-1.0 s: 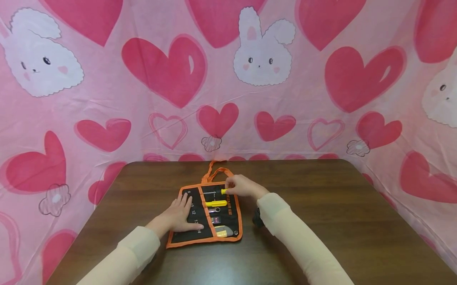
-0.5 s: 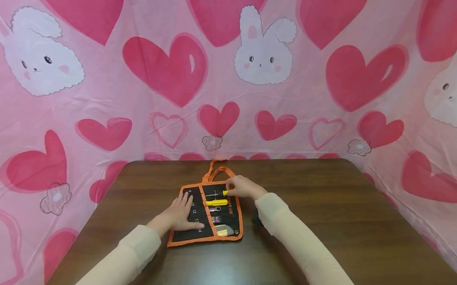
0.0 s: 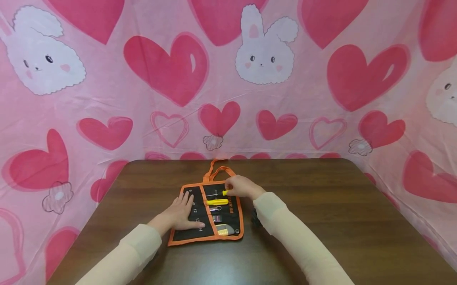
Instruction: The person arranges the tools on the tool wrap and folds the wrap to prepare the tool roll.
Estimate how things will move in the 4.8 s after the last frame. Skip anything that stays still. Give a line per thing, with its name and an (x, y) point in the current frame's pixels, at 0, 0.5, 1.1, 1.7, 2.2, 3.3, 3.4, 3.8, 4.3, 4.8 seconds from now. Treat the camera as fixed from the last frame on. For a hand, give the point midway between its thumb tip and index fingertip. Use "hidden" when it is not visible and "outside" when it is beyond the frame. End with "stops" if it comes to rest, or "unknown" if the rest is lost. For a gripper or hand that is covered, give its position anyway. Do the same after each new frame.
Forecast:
yellow-handled screwdriver: (224, 193) (217, 194) (215, 195) stops
right hand: (226, 195) (219, 196) (216, 197) (213, 198) (211, 198) (223, 199) (222, 199) (219, 198) (218, 198) (225, 193)

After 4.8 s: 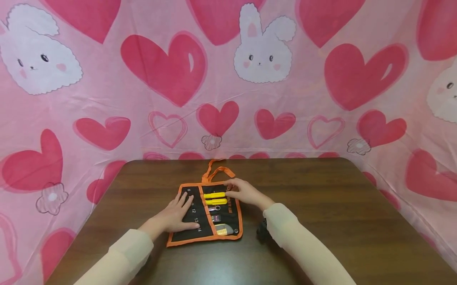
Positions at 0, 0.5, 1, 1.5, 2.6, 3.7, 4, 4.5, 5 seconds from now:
black tool wrap with orange trim: (205, 212) (205, 212) (205, 212) (205, 212) (206, 206) (207, 201) (207, 201) (210, 201) (212, 199)
left hand: (194, 213) (186, 220) (179, 239) (177, 240) (169, 221) (175, 206) (176, 205) (178, 199) (183, 192)
right hand: (224, 191) (229, 204) (232, 229) (237, 240) (236, 216) (235, 203) (234, 201) (236, 195) (238, 187)

